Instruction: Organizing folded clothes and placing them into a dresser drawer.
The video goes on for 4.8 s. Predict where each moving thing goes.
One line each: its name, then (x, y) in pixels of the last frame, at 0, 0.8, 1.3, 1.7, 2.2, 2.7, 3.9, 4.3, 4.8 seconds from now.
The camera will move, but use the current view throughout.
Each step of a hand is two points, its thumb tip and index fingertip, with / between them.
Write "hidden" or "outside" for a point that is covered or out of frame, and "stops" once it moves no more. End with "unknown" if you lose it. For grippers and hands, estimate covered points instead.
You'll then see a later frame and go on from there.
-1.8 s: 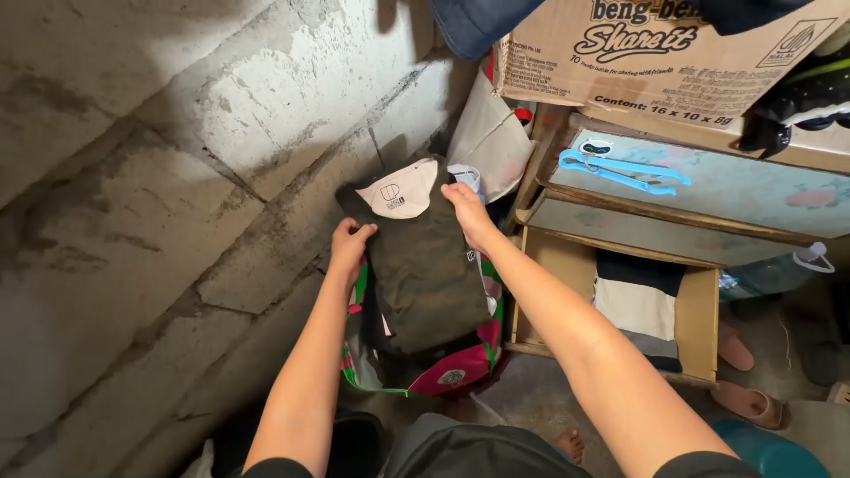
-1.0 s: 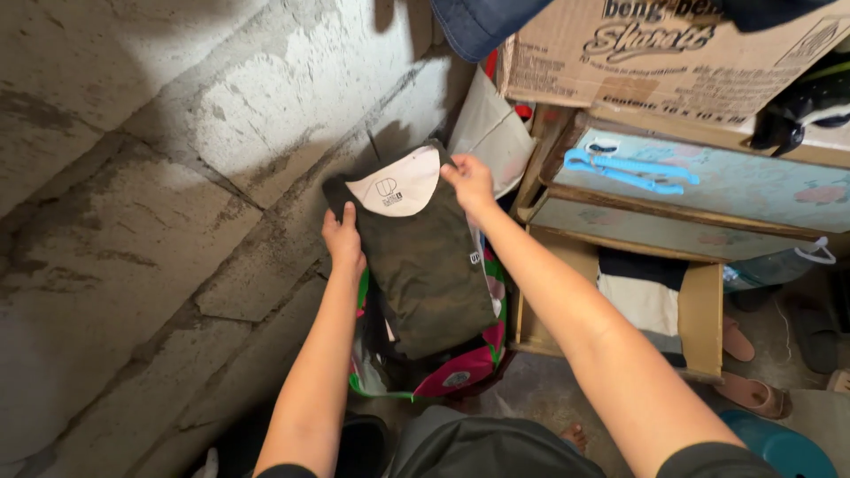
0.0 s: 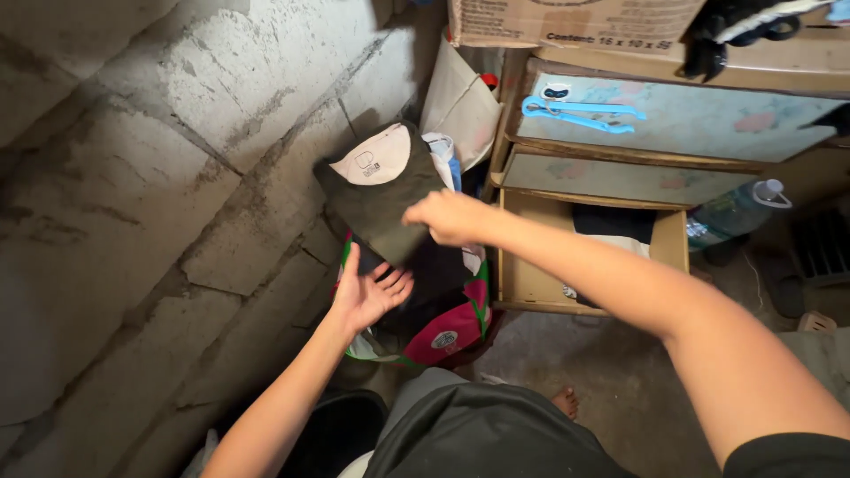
olive camouflage T-shirt: (385, 199) (470, 247) (462, 242) (415, 189) (391, 216) (368, 141) (364, 100) (390, 182) (378, 166)
stack of mostly dark folded shirts: (432, 276) (432, 276) (432, 276) (400, 269) (401, 298) (373, 204) (372, 176) (370, 247) (367, 230)
left hand: (360, 246)/(391, 260) (422, 220)/(451, 213) (400, 252)/(381, 243) (396, 269)/(398, 268) (380, 254)/(392, 243) (365, 252)/(366, 262) (375, 269)/(377, 274) (359, 216)/(383, 210) (372, 270)/(378, 272)
right hand: (435, 227)/(408, 225) (516, 196)/(485, 225) (487, 223)/(481, 174) (433, 158)/(429, 107) (414, 241)/(411, 187) (412, 152)/(386, 130) (404, 119)/(386, 90) (392, 276)/(356, 209) (406, 228)/(375, 175)

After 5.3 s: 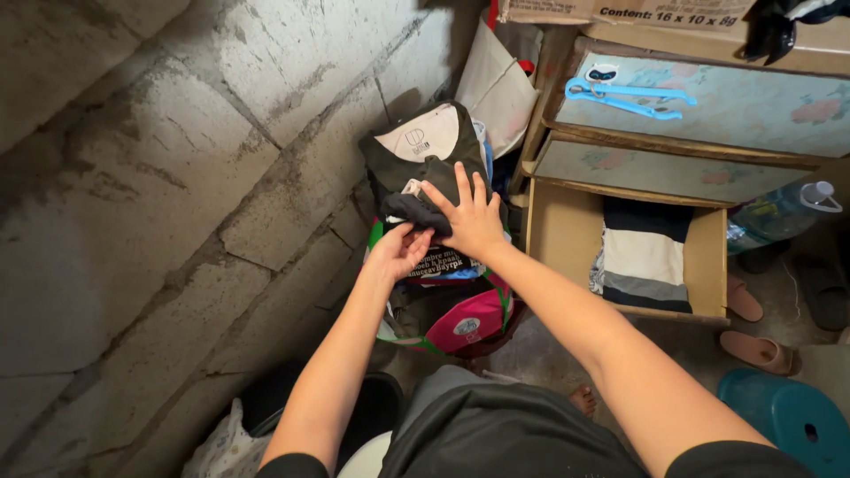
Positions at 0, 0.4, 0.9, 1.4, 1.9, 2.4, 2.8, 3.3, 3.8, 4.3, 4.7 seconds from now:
olive camouflage T-shirt: (425, 159) (424, 160) (426, 166) (427, 164) (415, 100) (448, 29) (419, 88) (400, 48) (467, 316) stops
black T-shirt with white print: (436, 264) (422, 257) (420, 267) (410, 260) (417, 234) (401, 233) (369, 204) (329, 201) (410, 188) (483, 122) (425, 142)
blue jersey with white V-neck: (462, 275) (462, 275) (464, 262) (465, 251) (466, 241) (458, 266) (428, 282) (412, 274) (466, 263) (497, 198) (533, 69)
stack of mostly dark folded shirts: (417, 215) (409, 210) (411, 231) (406, 228) (392, 149) (423, 137) (423, 141) (408, 122) (429, 343) stops
left hand: (411, 220)/(421, 223) (404, 258)/(397, 264) (403, 251)/(396, 252) (411, 248)/(411, 247) (406, 249)/(403, 252) (370, 223)/(385, 209) (324, 191)/(349, 172) (289, 174)/(319, 151) (351, 139)/(389, 115) (388, 79)/(428, 59) (387, 191)/(404, 164)
right hand: (441, 240)/(422, 185) (438, 239)/(412, 175) (440, 268)/(416, 200) (439, 256)/(412, 206) (442, 150)/(412, 116) (461, 99)/(427, 56) (446, 120)/(411, 83) (425, 105)/(400, 81) (482, 218)/(475, 194) (552, 134)/(469, 127) (501, 108)/(475, 104)

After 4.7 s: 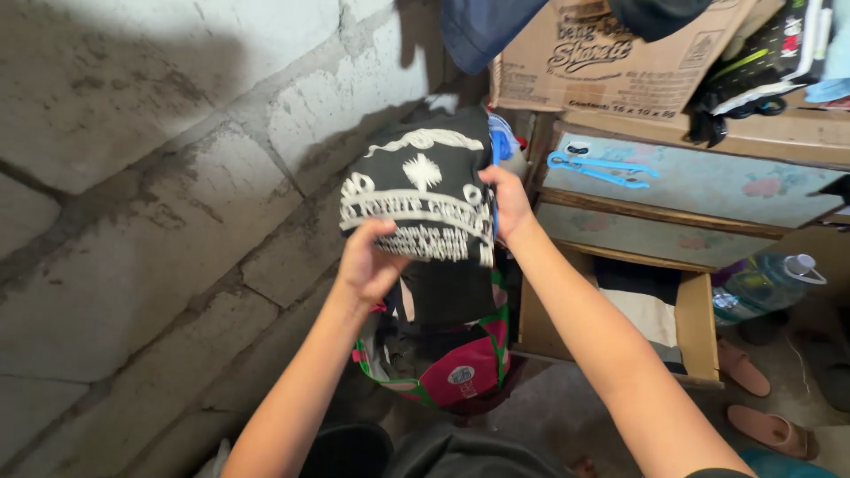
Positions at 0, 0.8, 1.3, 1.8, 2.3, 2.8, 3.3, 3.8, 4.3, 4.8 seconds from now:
black T-shirt with white print: (420, 186) (428, 242) (401, 235) (363, 230) (359, 233) (429, 209) (391, 275) stops
blue jersey with white V-neck: (499, 143) (447, 315) (447, 315) (448, 225) (448, 200) (503, 131) (490, 148) (467, 189) (430, 133) (443, 232)
left hand: (391, 225)/(405, 207) (390, 290)/(373, 297) (378, 235)/(382, 237) (336, 222)/(343, 215) (327, 227)/(335, 224) (401, 205)/(410, 196) (466, 166)/(411, 104) (478, 114)/(476, 85) (422, 129)/(410, 116) (415, 308)/(422, 284)
right hand: (482, 171)/(463, 167) (428, 312)/(421, 278) (423, 291)/(421, 256) (430, 303)/(424, 265) (479, 209)/(463, 199) (527, 24)/(509, 24) (500, 58)/(485, 58) (536, 79)/(512, 82) (458, 90)/(445, 88) (463, 288)/(442, 288)

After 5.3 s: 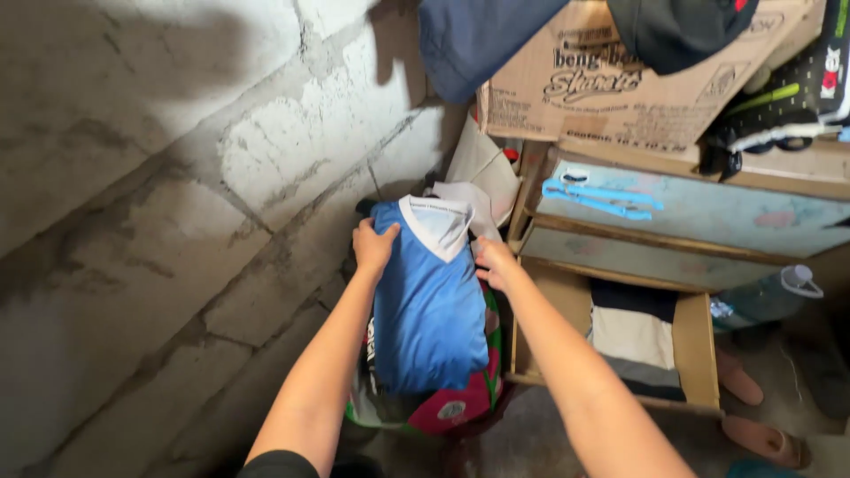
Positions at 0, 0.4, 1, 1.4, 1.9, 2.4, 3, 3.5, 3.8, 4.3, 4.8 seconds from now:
left hand: (397, 226)/(371, 217) (385, 216)/(380, 217) (393, 226)/(391, 218) (380, 225)/(386, 212) (378, 229)/(379, 225) (389, 289)/(389, 286) (391, 282)/(394, 286) (387, 216)/(366, 211) (377, 205)/(372, 208) (368, 215)/(363, 215) (392, 305)/(381, 300)
right hand: (481, 236)/(481, 241) (457, 237)/(449, 245) (456, 218)/(466, 204) (467, 211)/(455, 204) (463, 225)/(454, 223) (465, 281)/(464, 283) (470, 297)/(478, 302) (473, 241)/(464, 247) (451, 225)/(438, 235) (464, 223)/(474, 220) (450, 325)/(471, 295)

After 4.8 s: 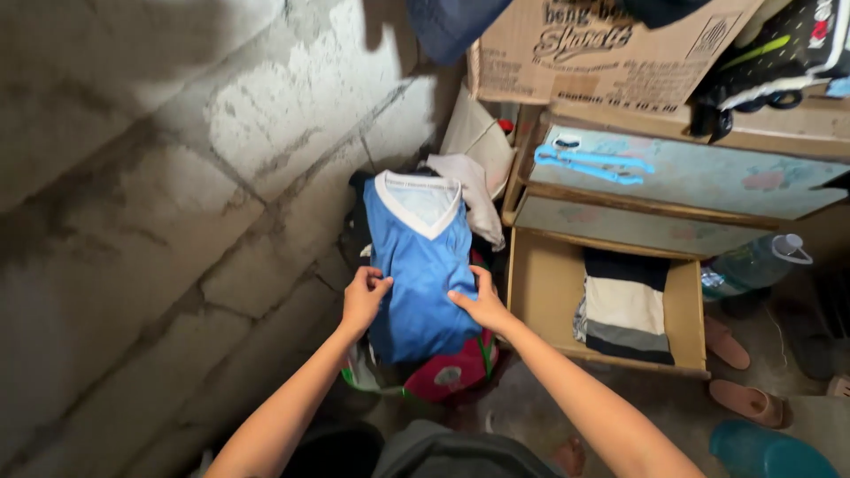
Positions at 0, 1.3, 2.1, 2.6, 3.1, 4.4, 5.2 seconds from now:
blue jersey with white V-neck: (421, 268) (438, 281) (667, 394) (771, 382) outside outside (682, 330)
left hand: (390, 278)/(378, 273) (402, 244)/(422, 244) (590, 339)/(602, 339) (701, 345)/(710, 347) (727, 283)/(742, 301) (759, 324)/(754, 327) (636, 275)/(637, 279)
right hand: (449, 296)/(469, 265) (453, 308)/(446, 290) (653, 325)/(612, 322) (752, 346)/(687, 324) outside/(787, 318) (844, 333)/(818, 324) (669, 284)/(672, 287)

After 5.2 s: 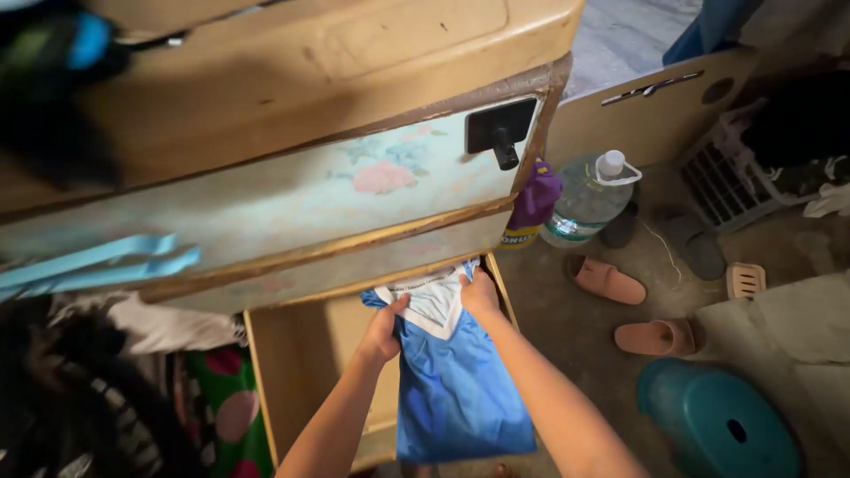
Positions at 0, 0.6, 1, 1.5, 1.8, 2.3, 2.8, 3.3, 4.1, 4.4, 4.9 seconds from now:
black T-shirt with white print: (46, 405) (46, 405) (46, 405) (46, 405) (46, 405) (46, 405) (46, 405) (46, 405) (136, 408) (166, 398) (170, 394)
blue jersey with white V-neck: (452, 365) (448, 336) (447, 319) (446, 324) (449, 337) (431, 320) stops
left hand: (407, 295)/(418, 293) (407, 279)/(400, 272) (439, 387)/(439, 355) (458, 407)/(461, 348) (456, 382)/(456, 317) (441, 327)/(440, 289) (282, 450)/(293, 393) outside outside outside/(29, 470) outside
right hand: (459, 277)/(468, 276) (458, 272)/(462, 253) (456, 360)/(455, 342) (476, 390)/(466, 367) (472, 346)/(463, 316) (448, 349)/(450, 322) (327, 469)/(313, 402) outside (120, 472)/(150, 437) (103, 420)/(128, 393) (50, 352)/(64, 337)

